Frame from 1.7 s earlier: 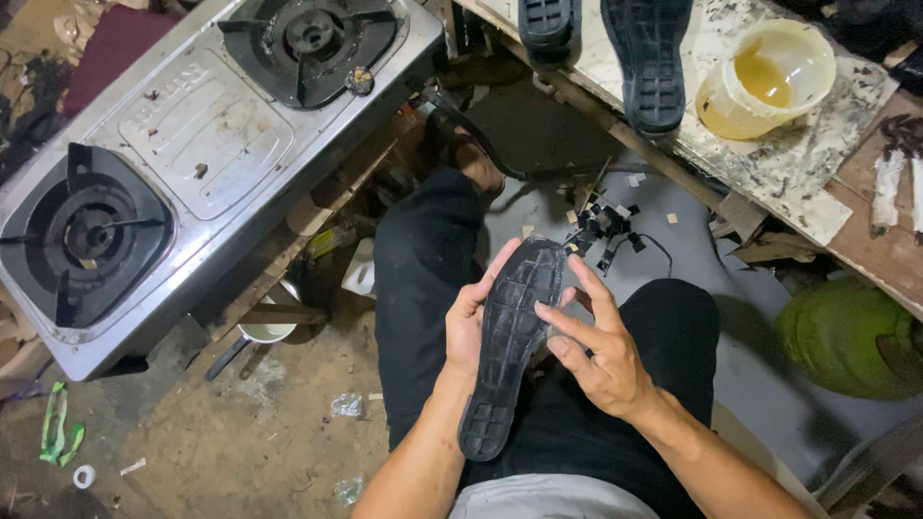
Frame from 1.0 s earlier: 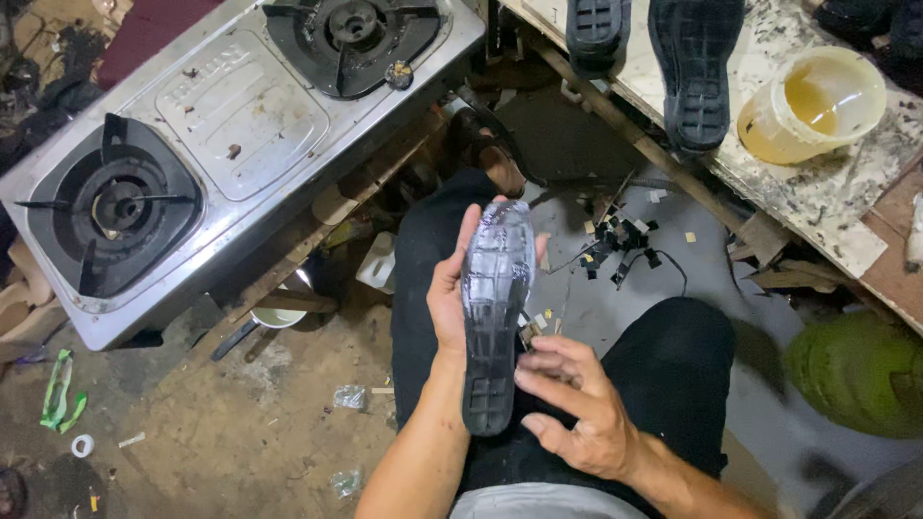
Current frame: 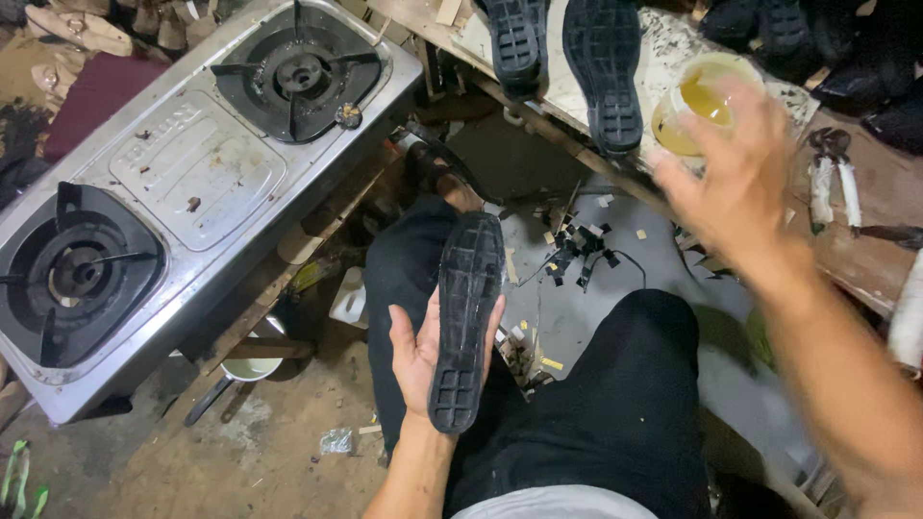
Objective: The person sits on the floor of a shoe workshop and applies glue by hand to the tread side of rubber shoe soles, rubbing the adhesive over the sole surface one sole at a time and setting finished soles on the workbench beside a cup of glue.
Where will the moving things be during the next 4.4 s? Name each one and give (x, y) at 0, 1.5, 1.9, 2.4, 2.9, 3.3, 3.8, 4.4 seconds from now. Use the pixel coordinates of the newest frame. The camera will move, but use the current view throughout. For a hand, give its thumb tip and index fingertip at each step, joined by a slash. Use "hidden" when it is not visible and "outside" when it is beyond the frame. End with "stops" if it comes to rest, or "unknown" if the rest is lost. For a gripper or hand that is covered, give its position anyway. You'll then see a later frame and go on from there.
black rubber shoe sole: (464, 320) (502, 294) (482, 291) (491, 297) (473, 285) (548, 286) hidden hidden
left hand: (389, 304)/(461, 264) (408, 284)/(495, 237) (389, 286)/(472, 232) (400, 289)/(477, 239) (413, 325)/(450, 243) (416, 281)/(419, 243) (429, 280)/(419, 250) (442, 271)/(431, 246)
right hand: (647, 177)/(673, 146) (518, 390)/(494, 351) (510, 398)/(497, 358) (512, 416)/(494, 381) (508, 393)/(516, 321) (590, 351)/(597, 305) (705, 224)/(733, 204) (703, 198)/(712, 186)

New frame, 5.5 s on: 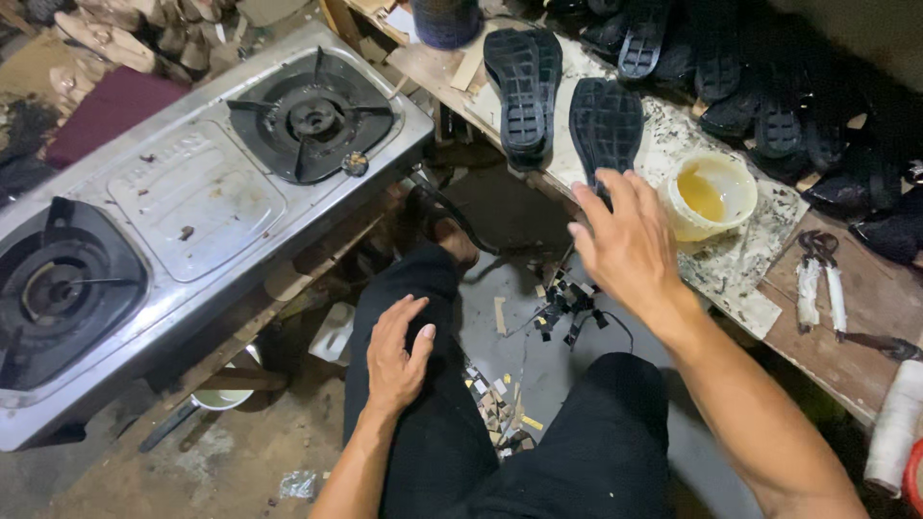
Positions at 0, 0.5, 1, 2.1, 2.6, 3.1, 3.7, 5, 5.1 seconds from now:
black rubber shoe sole: (607, 137) (605, 184) (460, 396) (507, 434) (507, 425) (519, 432) (464, 386) (496, 434) (504, 443)
left hand: (430, 331)/(421, 303) (451, 340)/(456, 310) (442, 356)/(477, 361) (496, 417)/(521, 391) (504, 415)/(513, 366) (515, 432)/(528, 379) (419, 347)/(442, 309) (405, 391)/(501, 345) (411, 396)/(513, 354)
right hand: (579, 230)/(579, 191) (597, 271)/(591, 237) (648, 234)/(672, 198) (575, 387)/(542, 367) (542, 423)/(540, 363) (522, 423)/(515, 375) (502, 470)/(514, 388) (600, 368)/(569, 332) (552, 391)/(528, 341)

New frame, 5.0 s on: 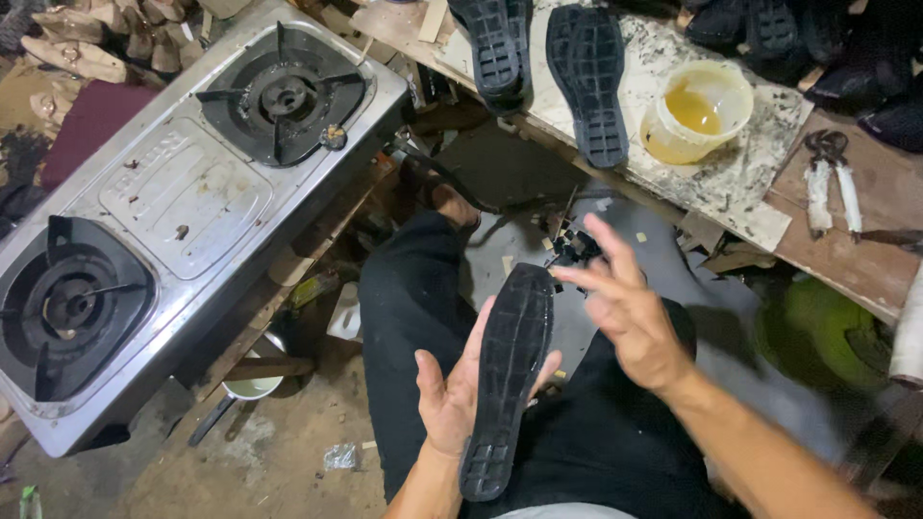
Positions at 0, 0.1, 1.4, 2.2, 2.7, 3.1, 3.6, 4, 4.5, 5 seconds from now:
black rubber shoe sole: (506, 379) (514, 386) (464, 337) (466, 358) (496, 338) (502, 333) (487, 321) (483, 321) (484, 336) (476, 338)
left hand: (412, 351)/(503, 296) (418, 354)/(516, 302) (378, 338)/(458, 284) (367, 355)/(463, 298) (396, 331)/(495, 282) (404, 322)/(501, 272) (393, 313)/(483, 262) (399, 312)/(472, 262) (382, 337)/(474, 279) (380, 342)/(468, 280)
right hand: (603, 302)/(570, 273) (558, 332)/(530, 288) (511, 404)/(502, 344) (687, 124)/(702, 127) (526, 398)/(499, 363) (503, 419)/(484, 385) (519, 377)/(502, 335) (491, 447)/(473, 412) (525, 379)/(521, 323) (504, 416)/(497, 369)

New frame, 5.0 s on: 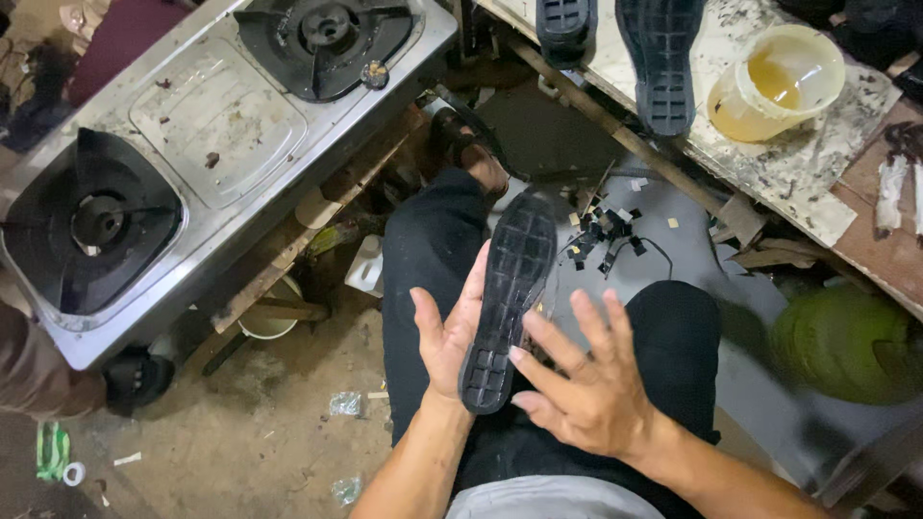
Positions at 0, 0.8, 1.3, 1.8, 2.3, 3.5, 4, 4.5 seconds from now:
black rubber shoe sole: (506, 300) (503, 307) (488, 285) (583, 252) hidden hidden hidden hidden
black rubber shoe sole: (660, 50) (660, 50) (660, 50) (660, 50) (660, 50) (660, 50) (633, 57) hidden
left hand: (409, 291)/(503, 240) (403, 291)/(498, 244) (431, 311)/(462, 238) (418, 261)/(417, 222) (437, 251)/(431, 226) (444, 245)/(439, 224) (434, 243)/(425, 217) (456, 258)/(445, 225)
right hand: (525, 381)/(524, 333) (534, 348)/(539, 297) (512, 379)/(523, 313) (627, 311)/(642, 269) (745, 180)/(763, 171) (616, 248)/(609, 222) (647, 103)/(655, 70) unknown

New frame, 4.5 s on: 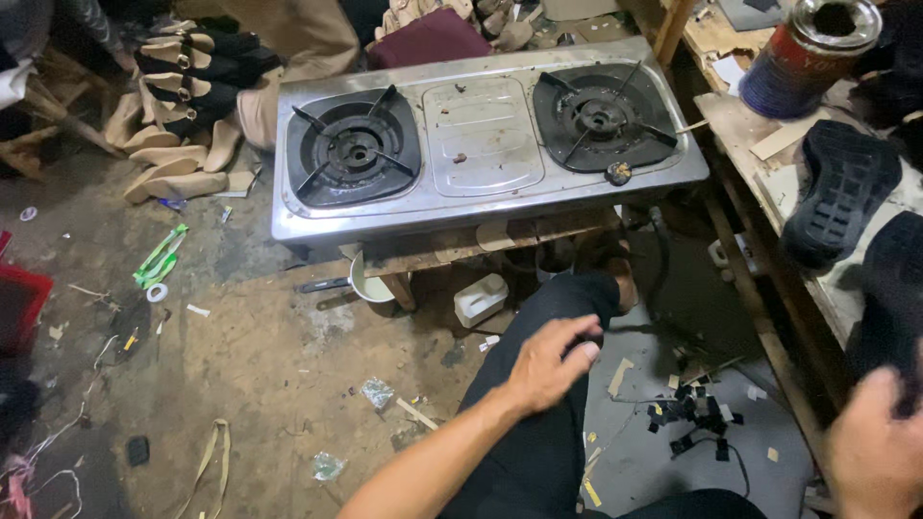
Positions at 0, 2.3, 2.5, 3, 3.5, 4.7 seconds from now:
black rubber shoe sole: hidden (670, 470) (757, 515) outside (741, 460) (709, 509)
left hand: (592, 353)/(596, 319) (631, 424)/(649, 418) (642, 442)/(666, 436) (644, 451)/(668, 442) (624, 375)/(642, 367) (571, 365)/(644, 371)

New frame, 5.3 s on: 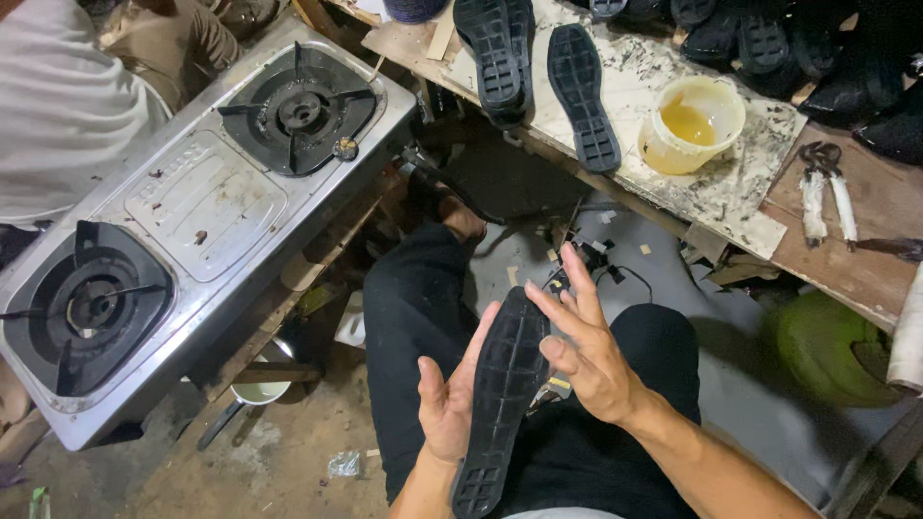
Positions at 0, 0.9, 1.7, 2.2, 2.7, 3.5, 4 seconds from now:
black rubber shoe sole: (499, 401) (479, 378) (449, 379) (464, 376) (501, 374) (498, 352) (469, 363)
left hand: (418, 355)/(504, 307) (387, 334)/(466, 282) (378, 355)/(450, 303) (381, 362)/(464, 301) (418, 336)/(517, 297) (423, 326)/(493, 284) (399, 333)/(471, 291)
right hand: (553, 345)/(531, 288) (522, 393)/(509, 354) (610, 204)/(626, 165) (680, 135)/(703, 152) (518, 385)/(505, 338) (475, 463)/(460, 415) (665, 167)/(692, 141)

